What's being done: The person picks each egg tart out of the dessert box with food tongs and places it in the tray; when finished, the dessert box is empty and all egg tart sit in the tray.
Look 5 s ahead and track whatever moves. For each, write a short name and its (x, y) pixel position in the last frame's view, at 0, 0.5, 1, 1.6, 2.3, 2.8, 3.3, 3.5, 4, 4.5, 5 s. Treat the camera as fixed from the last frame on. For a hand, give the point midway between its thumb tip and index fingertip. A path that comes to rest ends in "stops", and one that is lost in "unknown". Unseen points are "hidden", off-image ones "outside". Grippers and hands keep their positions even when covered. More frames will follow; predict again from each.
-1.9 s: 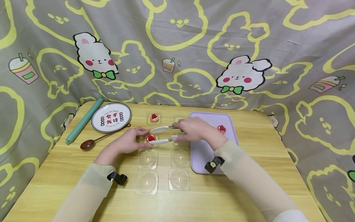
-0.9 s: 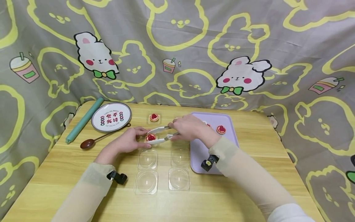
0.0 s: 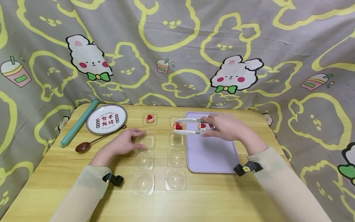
white-tipped metal food tongs: (195, 126) (214, 132) (220, 139) (222, 139) (222, 133) (215, 126) (205, 122) (201, 120) (186, 113) (173, 111) (164, 113)
egg tart with red topping: (178, 126) (197, 131) (204, 138) stops
left hand: (146, 140) (146, 140) (145, 140) (145, 139) (145, 120) (147, 116) stops
right hand: (202, 129) (222, 135) (228, 142) (229, 143) (228, 137) (222, 128) (213, 124) (207, 121) (193, 114) (176, 111) (168, 112)

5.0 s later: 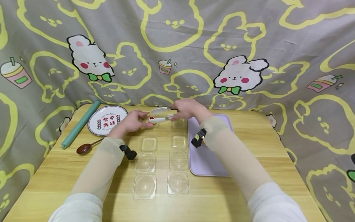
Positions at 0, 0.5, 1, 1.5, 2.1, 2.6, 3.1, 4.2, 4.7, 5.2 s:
white-tipped metal food tongs: (166, 114) (162, 115) (162, 115) (164, 114) (178, 113) (195, 116) (219, 123) (241, 144) (241, 144) (247, 138)
egg tart with red topping: (152, 119) (152, 119) (152, 120) (153, 117) (163, 115) (179, 117) (202, 122) (223, 142) stops
right hand: (170, 113) (167, 114) (168, 115) (168, 114) (182, 113) (203, 118) (228, 125) (250, 149) (250, 150) (254, 144)

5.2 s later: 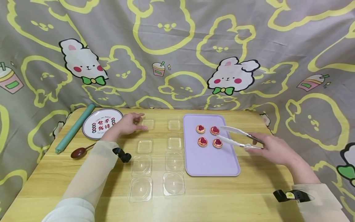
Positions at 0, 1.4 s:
white-tipped metal food tongs: (240, 138) (249, 137)
right hand: (248, 143) (256, 143)

